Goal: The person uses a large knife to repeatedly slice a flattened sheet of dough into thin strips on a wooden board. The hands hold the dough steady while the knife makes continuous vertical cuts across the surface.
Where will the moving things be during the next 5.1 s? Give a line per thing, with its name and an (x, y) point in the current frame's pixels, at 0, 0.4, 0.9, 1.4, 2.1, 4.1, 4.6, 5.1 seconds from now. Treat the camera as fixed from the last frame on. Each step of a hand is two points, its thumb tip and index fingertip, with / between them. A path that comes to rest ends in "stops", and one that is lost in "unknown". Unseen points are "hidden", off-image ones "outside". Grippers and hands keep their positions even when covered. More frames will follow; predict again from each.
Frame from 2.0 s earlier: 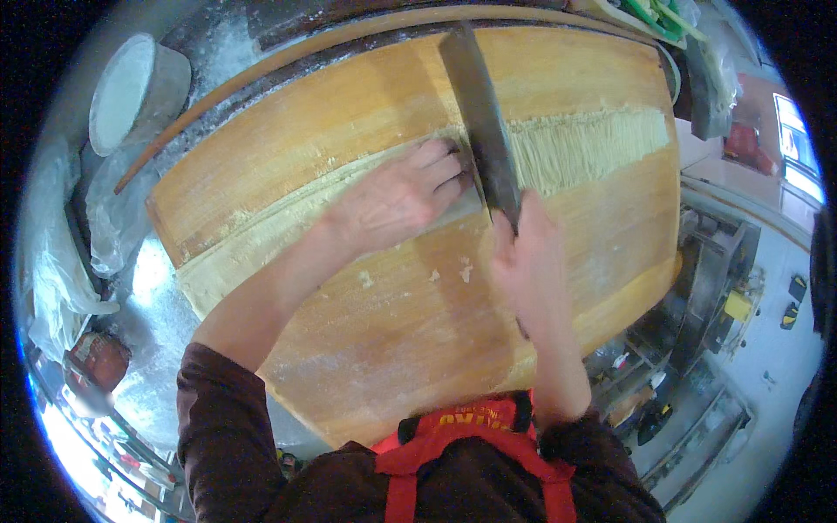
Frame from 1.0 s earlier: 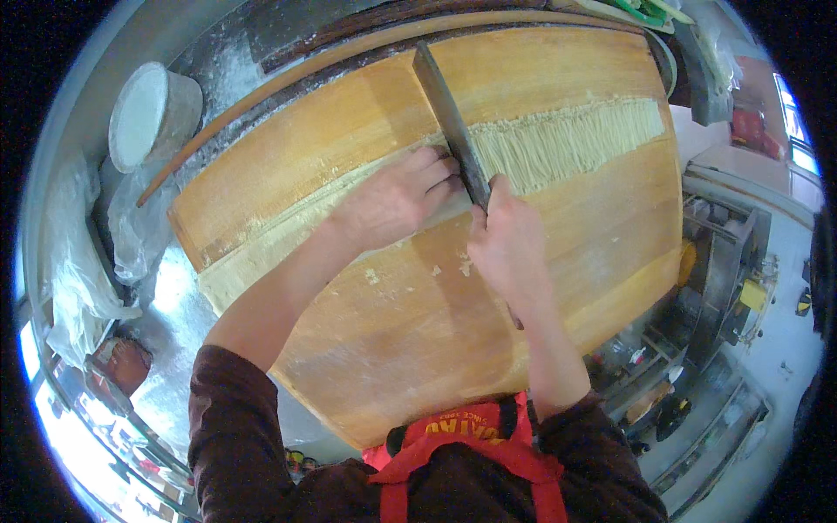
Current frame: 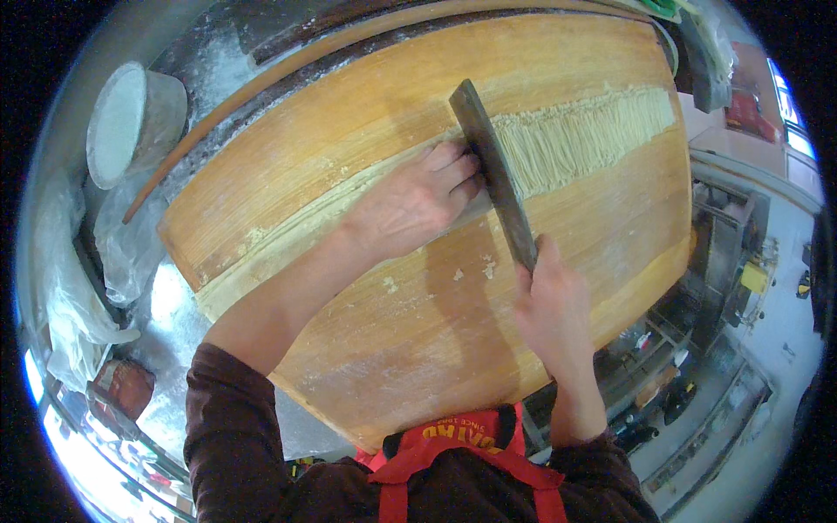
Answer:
large steel cleaver knife: (496, 173) (507, 151) (477, 132) (485, 165) (472, 139) (480, 139) (468, 132) (452, 125)
left hand: (453, 205)/(472, 178) (450, 208)/(471, 180) (451, 208)/(469, 183) (450, 208)/(469, 180) (448, 208)/(465, 183) (434, 216)/(455, 188) stops
right hand: (518, 269)/(533, 255) (516, 250)/(531, 241) (506, 237)/(518, 221) (510, 262)/(525, 251) (499, 240)/(512, 229) (494, 237)/(508, 225) (491, 234)/(504, 221) (483, 227)/(497, 216)

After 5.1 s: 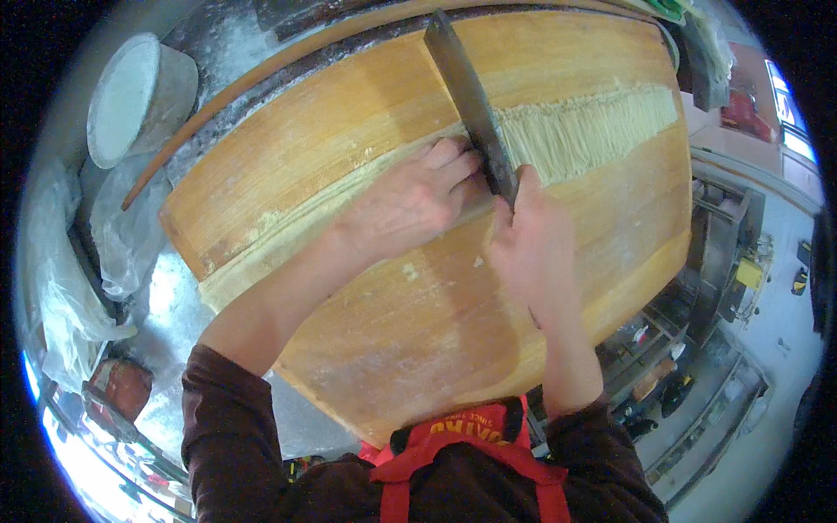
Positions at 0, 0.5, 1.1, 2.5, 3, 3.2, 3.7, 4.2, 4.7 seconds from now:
large steel cleaver knife: (473, 111) (472, 125) (470, 119) (478, 123) (466, 116) (476, 146) (470, 127) (459, 118) (454, 125)
left hand: (452, 204)/(471, 177) (449, 205)/(469, 179) (445, 206)/(460, 181) (438, 207)/(457, 181) (436, 210)/(457, 181) (435, 211)/(457, 181) (432, 211)/(454, 183) stops
right hand: (503, 212)/(517, 202) (503, 224)/(515, 209) (499, 222)/(514, 212) (500, 226)/(516, 216) (492, 217)/(506, 206) (498, 251)/(515, 240) (493, 232)/(510, 221) (487, 212)/(499, 201) (483, 223)/(496, 217)

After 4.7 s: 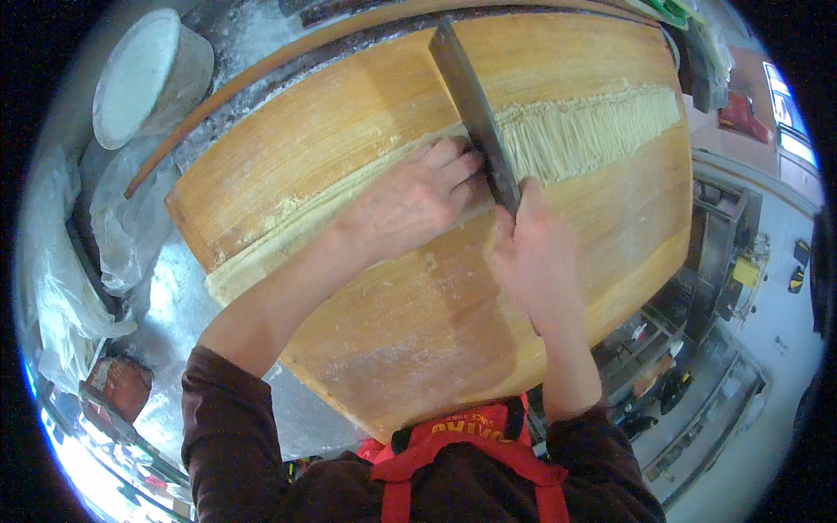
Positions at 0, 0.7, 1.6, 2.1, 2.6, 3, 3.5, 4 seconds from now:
large steel cleaver knife: (477, 118) (477, 112) (487, 158) (488, 134) (479, 124) (475, 150) (479, 162) (475, 143)
left hand: (452, 203)/(473, 178) (448, 206)/(470, 177) (444, 207)/(467, 178) (440, 208)/(462, 181) (438, 207)/(458, 181) (439, 210)/(461, 184) (439, 207)/(458, 183) (435, 207)/(453, 183)
right hand: (504, 214)/(517, 208) (503, 209)/(517, 201) (512, 260)/(525, 247) (505, 239)/(520, 233) (498, 218)/(515, 210) (499, 248)/(514, 239) (501, 261)/(516, 252) (496, 248)/(511, 239)

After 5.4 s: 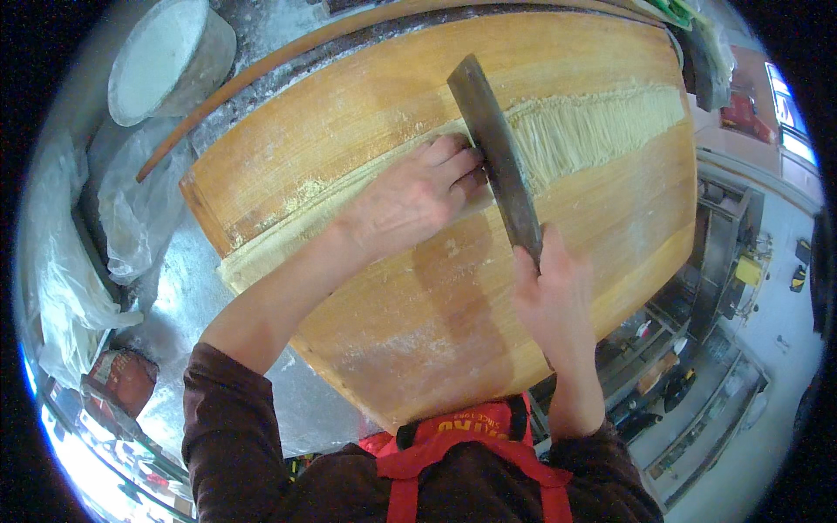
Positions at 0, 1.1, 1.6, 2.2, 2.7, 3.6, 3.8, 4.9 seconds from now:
large steel cleaver knife: (497, 156) (494, 128) (480, 113) (481, 116) (470, 125) (483, 131) (471, 148) (452, 128)
left hand: (455, 198)/(471, 173) (445, 201)/(467, 175) (447, 200)/(468, 174) (444, 204)/(465, 177) (443, 205)/(461, 179) (436, 207)/(454, 182) (436, 205)/(455, 180) (430, 212)/(449, 182)
right hand: (519, 253)/(532, 241) (508, 228)/(523, 221) (503, 211)/(517, 202) (501, 208)/(516, 200) (497, 227)/(511, 218) (500, 235)/(514, 228) (497, 242)/(508, 226) (479, 219)/(493, 208)

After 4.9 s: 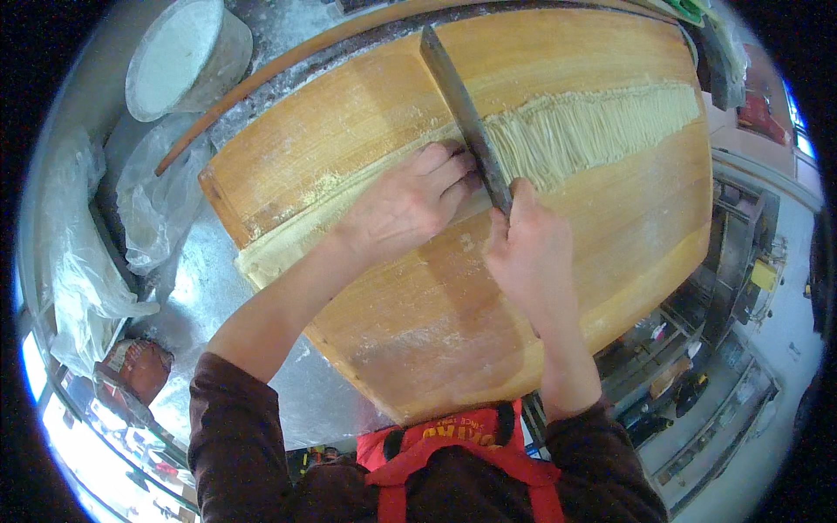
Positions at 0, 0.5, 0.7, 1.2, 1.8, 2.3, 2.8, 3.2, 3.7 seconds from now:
large steel cleaver knife: (468, 124) (490, 155) (494, 166) (480, 138) (489, 167) (493, 140) (466, 126) (482, 166) (476, 146)
right hand: (496, 214)/(509, 203) (516, 256)/(528, 248) (518, 261)/(531, 252) (506, 233)/(520, 221) (513, 265)/(526, 253) (505, 246)/(517, 238) (498, 227)/(511, 214) (503, 268)/(517, 258) (497, 252)/(510, 242)

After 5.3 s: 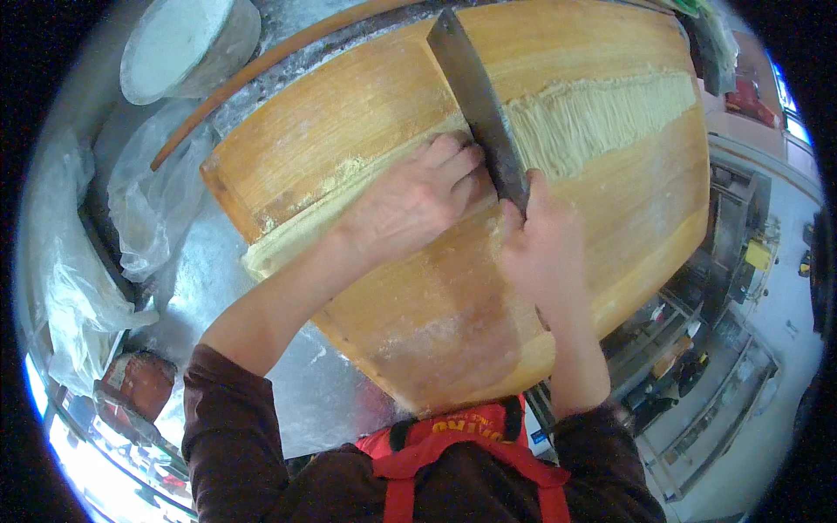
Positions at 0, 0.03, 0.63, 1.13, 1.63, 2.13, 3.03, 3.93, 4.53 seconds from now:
large steel cleaver knife: (480, 111) (482, 111) (473, 111) (470, 119) (483, 150) (482, 151) (464, 115) (477, 158) (468, 156)
left hand: (455, 201)/(472, 174) (454, 202)/(471, 175) (448, 202)/(466, 177) (451, 202)/(469, 175) (448, 202)/(466, 175) (445, 204)/(460, 177) (442, 207)/(458, 180) (436, 207)/(456, 183) (433, 209)/(451, 181)
right hand: (510, 212)/(521, 197) (509, 205)/(519, 190) (502, 210)/(516, 201) (502, 221)/(513, 203) (510, 246)/(520, 230) (508, 248)/(521, 237) (491, 215)/(506, 202) (500, 257)/(512, 244) (498, 259)/(510, 246)

